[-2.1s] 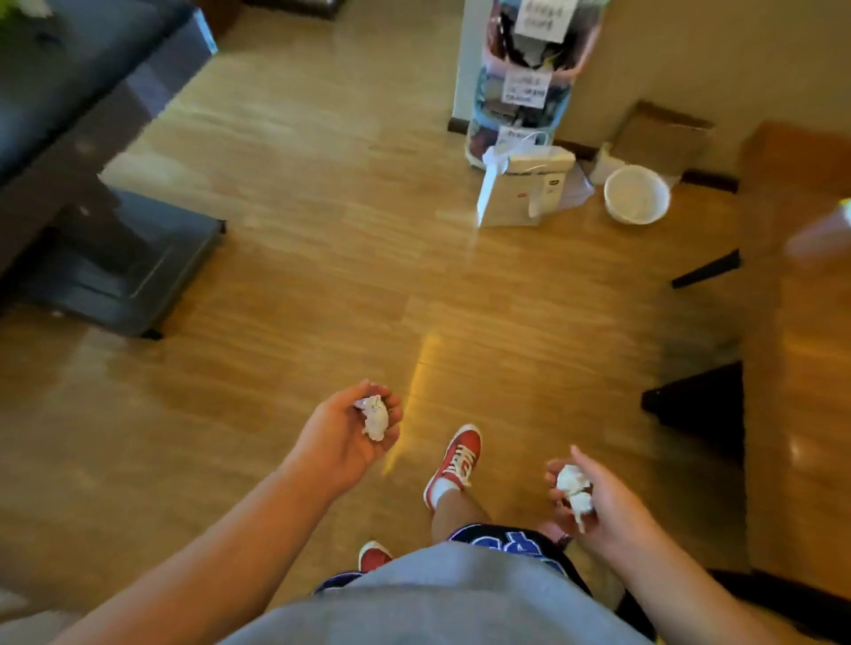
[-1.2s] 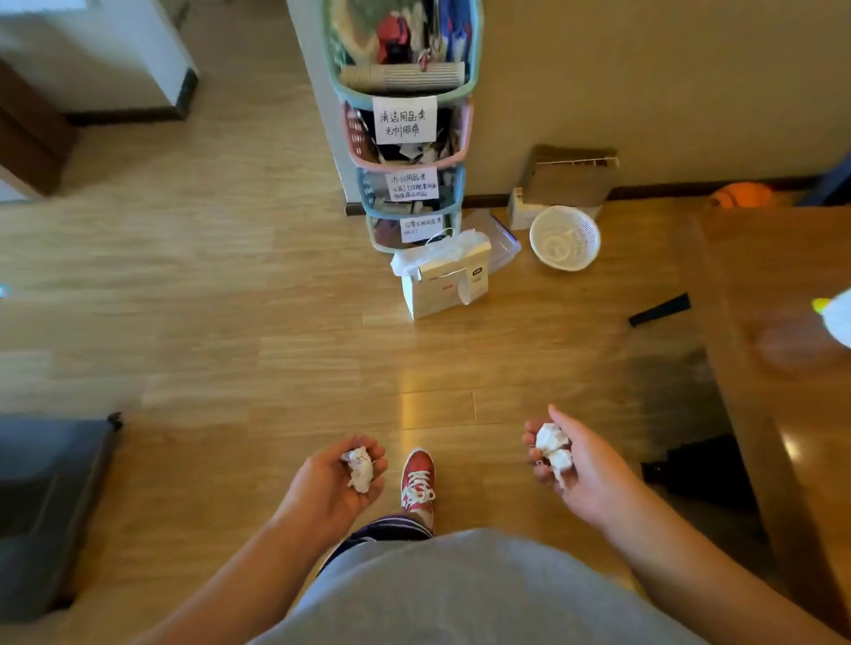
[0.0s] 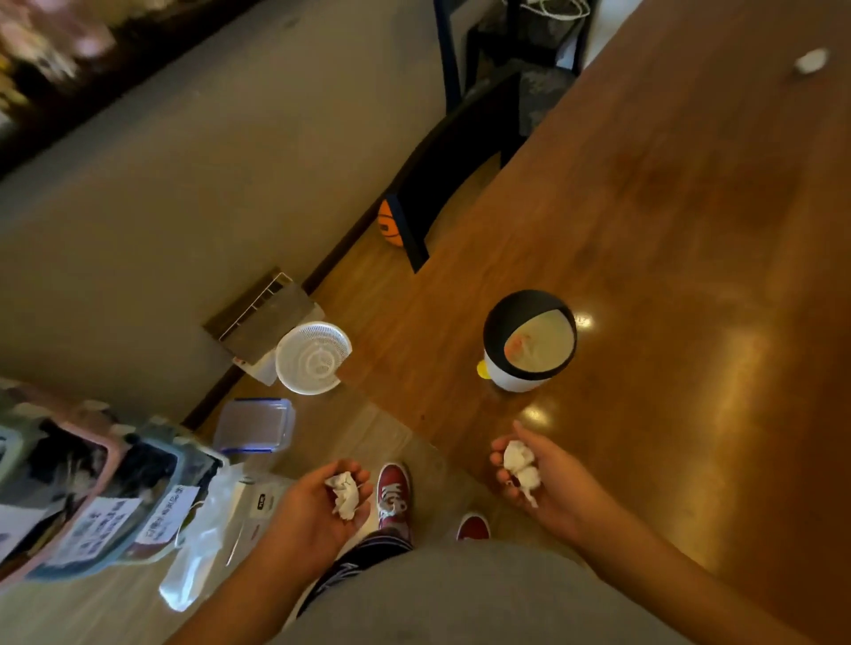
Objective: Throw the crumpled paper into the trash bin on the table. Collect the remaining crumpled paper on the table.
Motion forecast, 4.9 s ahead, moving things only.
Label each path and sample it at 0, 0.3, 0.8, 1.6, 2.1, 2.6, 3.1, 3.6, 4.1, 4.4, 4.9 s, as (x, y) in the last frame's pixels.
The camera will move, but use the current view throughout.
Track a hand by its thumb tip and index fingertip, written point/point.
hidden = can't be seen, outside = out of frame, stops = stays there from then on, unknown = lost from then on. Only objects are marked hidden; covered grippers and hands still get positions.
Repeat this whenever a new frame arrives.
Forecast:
crumpled white paper: (344, 495) (390, 380) (431, 301) (552, 331) hidden hidden hidden hidden hidden hidden hidden
crumpled white paper wad: (523, 469) (574, 438) (694, 364) hidden hidden hidden hidden hidden hidden hidden hidden
left hand: (344, 463)/(362, 468) (397, 352)/(410, 363) (450, 282)/(456, 295) (560, 339)/(573, 334) (558, 387)/(585, 354) (459, 493)/(459, 482) (429, 507)/(423, 501) outside outside outside outside
right hand: (509, 424)/(491, 447) (580, 399)/(550, 408) (752, 355)/(723, 336) (556, 471)/(594, 466) (570, 478)/(601, 469) (528, 517)/(530, 520) outside outside outside outside outside

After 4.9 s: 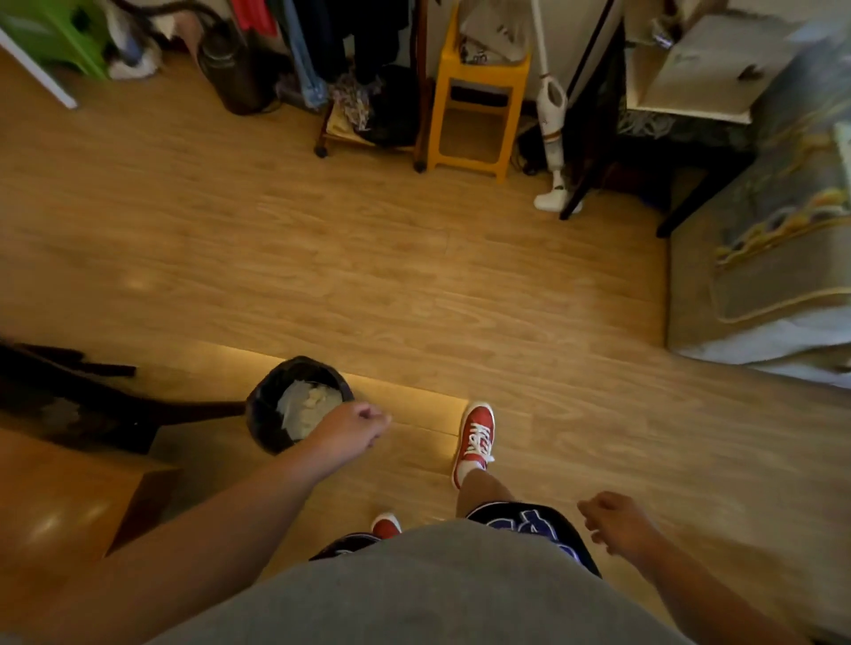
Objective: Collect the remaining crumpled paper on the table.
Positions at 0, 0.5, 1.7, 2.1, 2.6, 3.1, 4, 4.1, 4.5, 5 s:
left hand: (388, 414)/(382, 431) (348, 378)/(344, 394) (211, 134)/(216, 145) (172, 187)/(178, 194) (18, 144)/(27, 151) outside outside outside outside outside
right hand: (583, 511)/(591, 530) (519, 299)/(531, 310) (336, 77)/(346, 75) (180, 59)/(188, 61) (101, 31)/(110, 31) (7, 27)/(16, 22) outside outside outside outside

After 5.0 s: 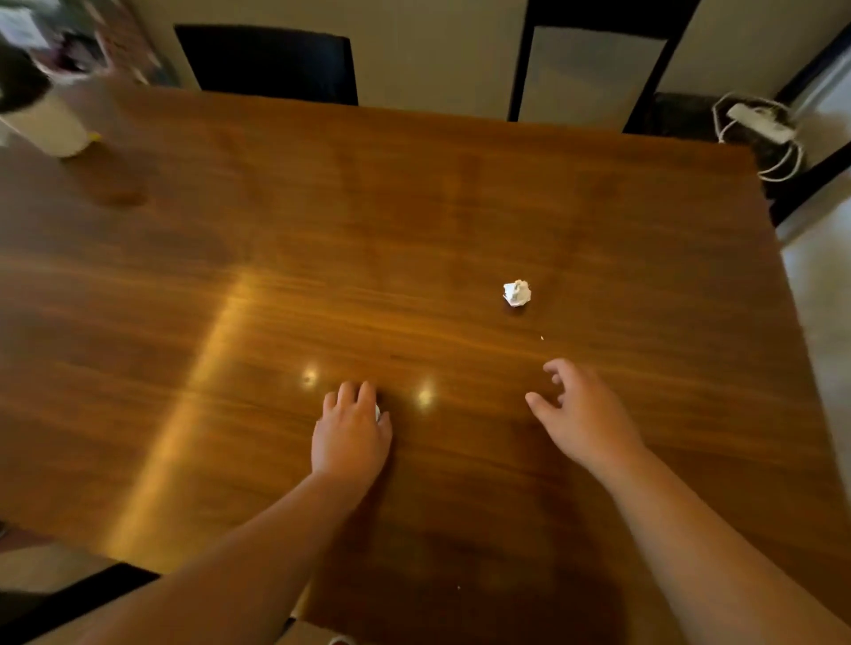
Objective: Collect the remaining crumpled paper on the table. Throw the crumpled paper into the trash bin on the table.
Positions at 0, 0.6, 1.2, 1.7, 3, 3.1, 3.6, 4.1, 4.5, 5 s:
small crumpled white paper ball: (376, 412) (396, 400) (385, 435) outside outside outside outside outside outside outside
crumpled white paper ball: (517, 293) (514, 293) (491, 419) outside outside outside outside outside outside outside
left hand: (387, 410)/(374, 389) (408, 394)/(406, 384) (400, 421)/(402, 428) outside outside outside outside outside outside outside
right hand: (527, 392)/(540, 360) (493, 309)/(519, 270) (485, 394)/(482, 399) outside outside outside outside outside outside outside

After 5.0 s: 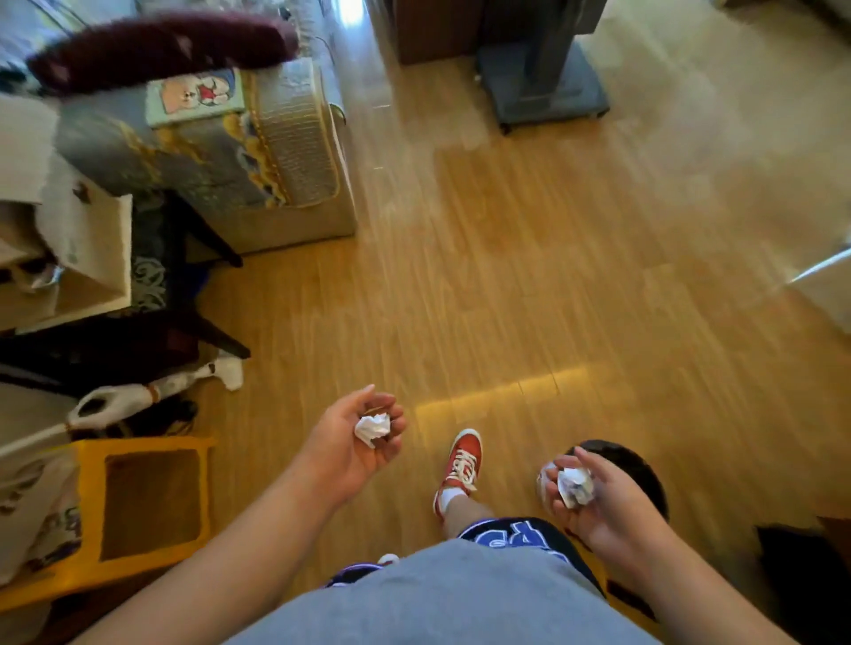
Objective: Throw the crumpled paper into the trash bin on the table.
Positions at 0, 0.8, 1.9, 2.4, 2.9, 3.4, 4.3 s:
small crumpled white paper ball: (372, 428) (448, 194) (792, 111) outside outside outside outside
crumpled white paper ball: (576, 487) (604, 214) outside outside outside outside outside
left hand: (377, 389)/(392, 402) (457, 176)/(466, 184) (808, 108)/(816, 111) outside outside outside outside
right hand: (565, 450)/(554, 464) (604, 195)/(592, 199) outside outside outside outside outside

